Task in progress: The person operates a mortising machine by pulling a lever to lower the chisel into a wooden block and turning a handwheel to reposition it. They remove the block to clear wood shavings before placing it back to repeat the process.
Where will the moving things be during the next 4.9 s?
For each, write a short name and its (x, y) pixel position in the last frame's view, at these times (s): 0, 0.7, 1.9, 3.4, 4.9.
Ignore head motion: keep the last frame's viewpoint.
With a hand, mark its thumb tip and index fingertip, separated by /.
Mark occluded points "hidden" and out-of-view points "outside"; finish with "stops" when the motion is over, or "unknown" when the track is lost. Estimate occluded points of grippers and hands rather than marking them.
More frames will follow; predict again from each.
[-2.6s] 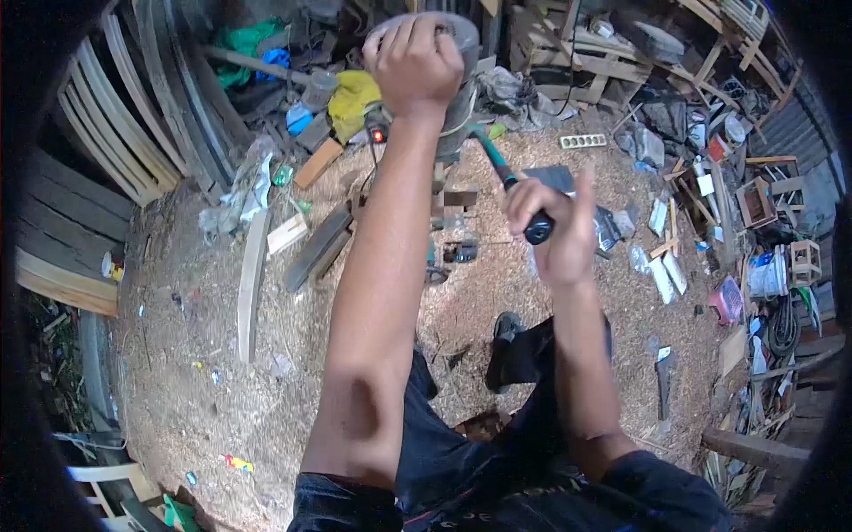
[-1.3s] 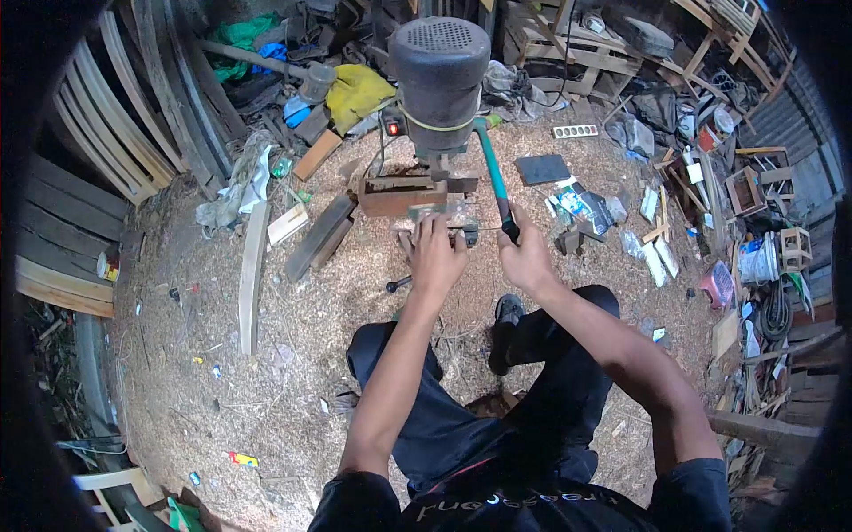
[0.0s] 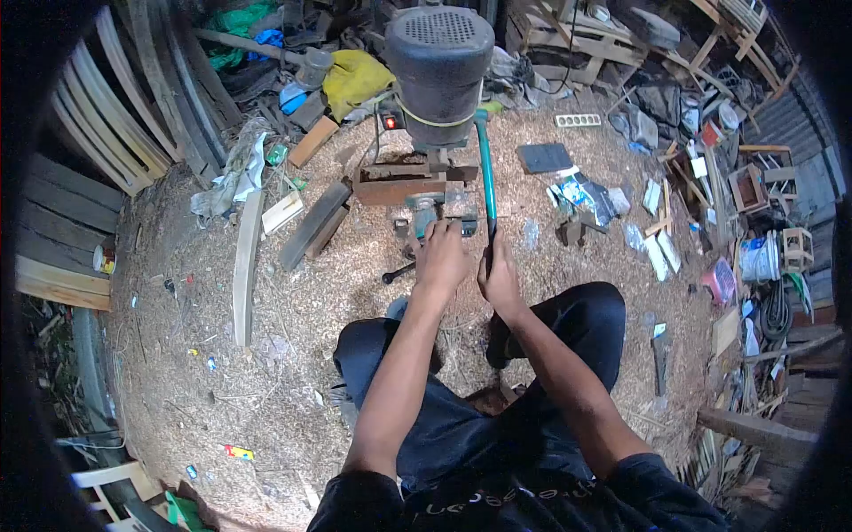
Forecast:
green feed lever with black grip: (489, 193) (514, 42) (488, 51) stops
crank handle with black ball knob: (398, 273) (398, 273) (398, 273) (408, 269) (422, 266)
left hand: (458, 251)/(456, 228) (387, 150)/(370, 128) (385, 215)/(372, 206) (398, 279)/(390, 272) (426, 276)/(409, 270)
right hand: (490, 257)/(504, 225) outside (495, 227)/(499, 218) stops

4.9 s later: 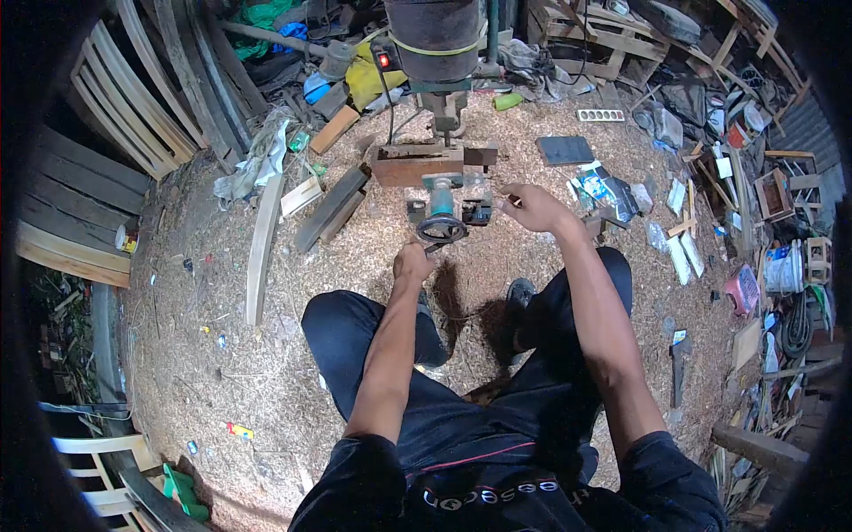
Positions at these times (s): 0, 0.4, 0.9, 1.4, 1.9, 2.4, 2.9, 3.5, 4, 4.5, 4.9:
left hand: (434, 259)/(417, 252) (438, 256)/(419, 243) (449, 256)/(430, 243) (428, 238)/(423, 234) (456, 240)/(417, 218) stops
right hand: (502, 205)/(506, 196) (498, 203)/(504, 194) (502, 208)/(507, 198) (491, 219)/(494, 207) (479, 216)/(497, 217) (486, 209)/(489, 214) (491, 216)/(484, 226) (502, 209)/(489, 216) (493, 211)/(477, 221) (475, 213)/(483, 225) (469, 216)/(484, 220)

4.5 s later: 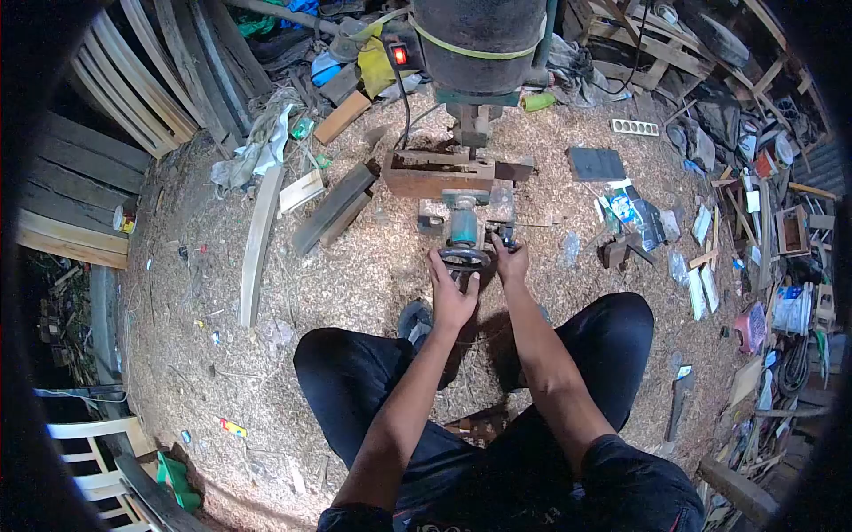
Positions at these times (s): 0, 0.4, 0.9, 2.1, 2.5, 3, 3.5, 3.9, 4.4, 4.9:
left hand: (474, 276)/(430, 247) (470, 279)/(429, 248) (474, 278)/(432, 246) (470, 265)/(432, 243) (468, 259)/(432, 241) (469, 260)/(434, 240) (467, 260)/(431, 242) (410, 111)/(395, 95) (396, 59)/(384, 56) (455, 232)/(449, 227)
right hand: (495, 235)/(502, 248) (488, 238)/(504, 242) (491, 238)/(509, 240) (516, 230)/(494, 236) (490, 234)/(512, 238) (493, 237)/(508, 240) (508, 233)/(495, 239) (495, 237)/(510, 246) (519, 128)/(534, 114) (513, 235)/(505, 244)

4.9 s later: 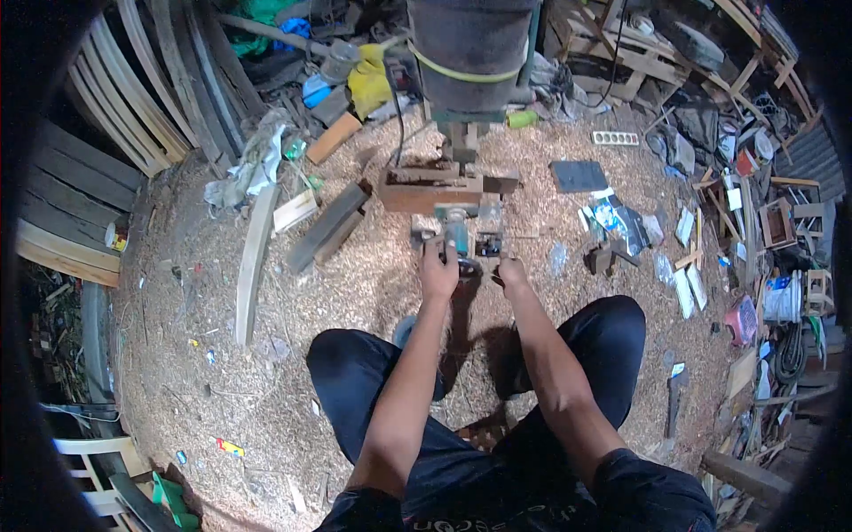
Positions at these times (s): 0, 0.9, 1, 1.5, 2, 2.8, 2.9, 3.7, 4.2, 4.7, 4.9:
right hand: (503, 246)/(495, 255) (498, 245)/(485, 248) (496, 245)/(484, 249) (504, 245)/(487, 247) (496, 240)/(482, 250) (502, 247)/(486, 250) (499, 247)/(484, 251) (480, 249)/(501, 253) stops

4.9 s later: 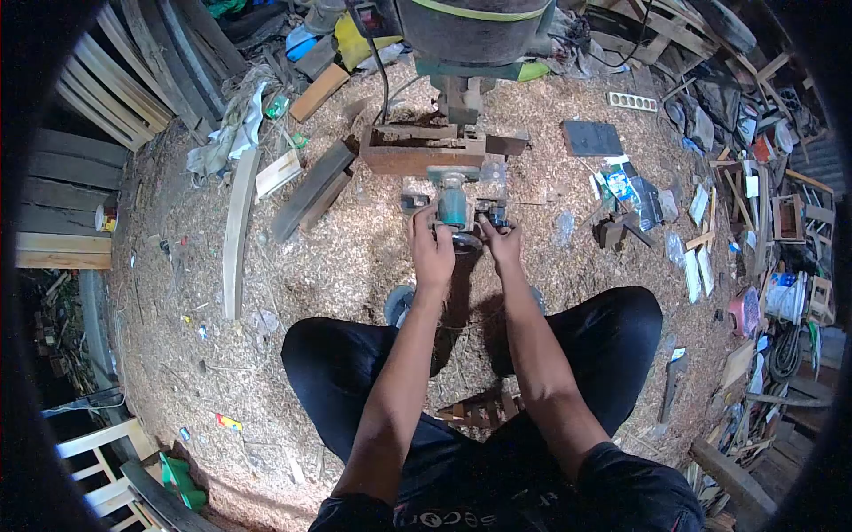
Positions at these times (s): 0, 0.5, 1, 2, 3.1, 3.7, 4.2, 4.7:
right hand: (481, 218)/(493, 222) (489, 220)/(491, 224) (489, 215)/(494, 220) (496, 218)/(483, 223) (499, 217)/(483, 221) (501, 211)/(482, 219) (490, 215)/(483, 222) (494, 218)/(493, 223)

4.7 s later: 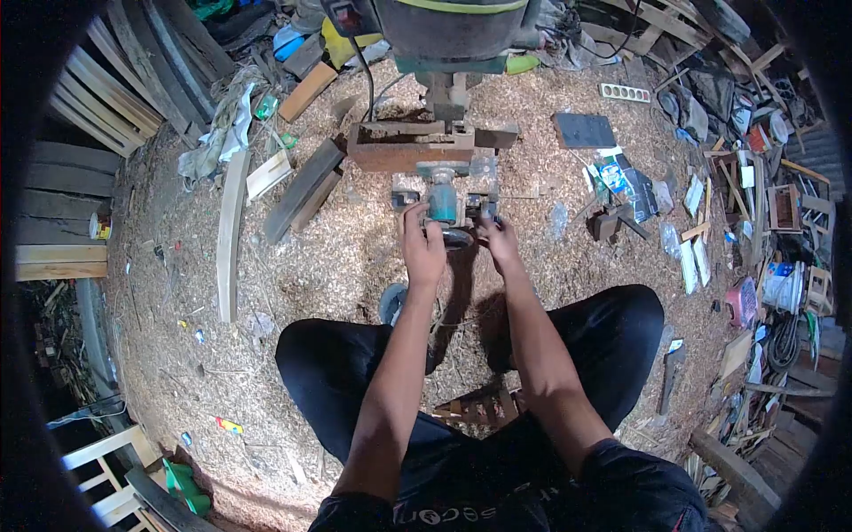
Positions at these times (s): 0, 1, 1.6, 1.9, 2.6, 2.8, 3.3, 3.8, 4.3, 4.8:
green feed lever with black grip: hidden outside outside outside outside outside outside outside (631, 145) (587, 154)
left hand: (429, 223)/(425, 207) (392, 134)/(365, 99) (311, 15)/outside unknown
right hand: (486, 214)/(485, 219) (555, 121)/(568, 102) (574, 86)/(570, 78) unknown

